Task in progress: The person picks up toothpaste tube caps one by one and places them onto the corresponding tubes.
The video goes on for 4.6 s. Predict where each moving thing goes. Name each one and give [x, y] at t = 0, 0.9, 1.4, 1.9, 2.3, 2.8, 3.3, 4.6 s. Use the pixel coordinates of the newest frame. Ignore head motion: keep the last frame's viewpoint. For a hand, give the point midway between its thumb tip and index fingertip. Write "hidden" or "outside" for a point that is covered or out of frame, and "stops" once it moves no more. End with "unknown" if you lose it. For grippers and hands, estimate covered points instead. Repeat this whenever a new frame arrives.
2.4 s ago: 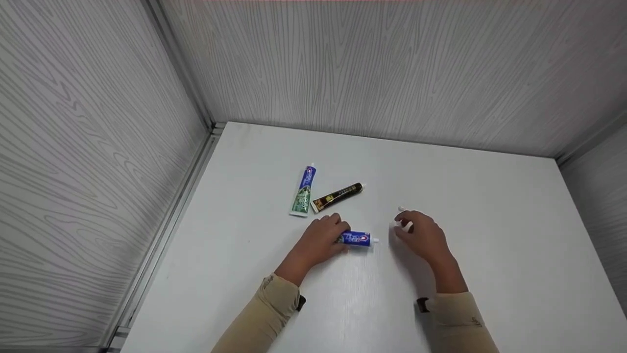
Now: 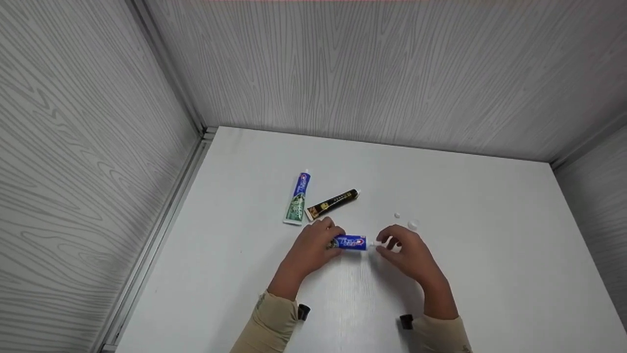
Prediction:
blue and green toothpaste tube: [340, 241] [350, 243] [351, 245] [351, 246] stops
left hand: [340, 238] [354, 241] [354, 242] [355, 243] stops
right hand: [373, 241] [382, 242] [382, 244] [380, 243] [381, 241] [385, 240] [383, 248] [383, 246]

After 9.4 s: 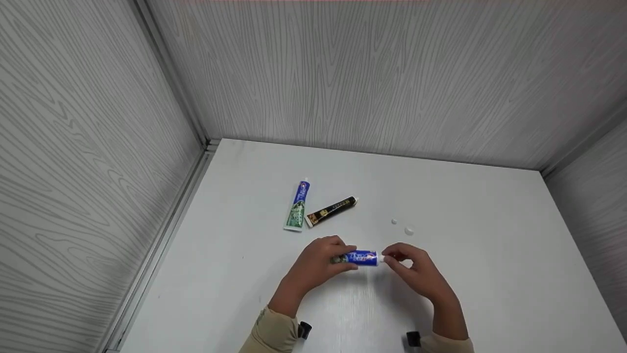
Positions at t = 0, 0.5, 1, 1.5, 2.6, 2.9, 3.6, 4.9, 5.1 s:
small white tube cap: [383, 258] [385, 260] [384, 260] [384, 261] [385, 261] [385, 260] [378, 264] [371, 269] [371, 270]

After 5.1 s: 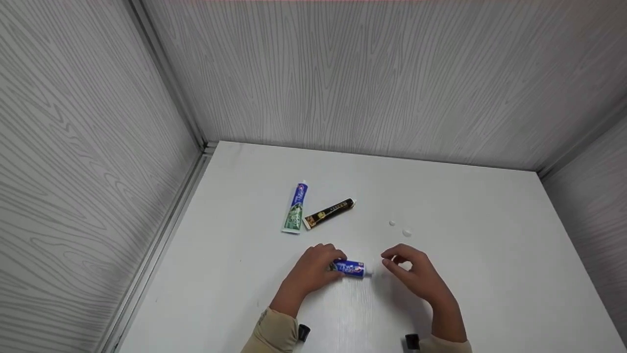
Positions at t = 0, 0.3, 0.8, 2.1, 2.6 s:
left hand: [341, 262] [340, 262] [342, 258] [333, 233] [331, 213]
right hand: [378, 255] [377, 255] [379, 254] [395, 232] [399, 222]

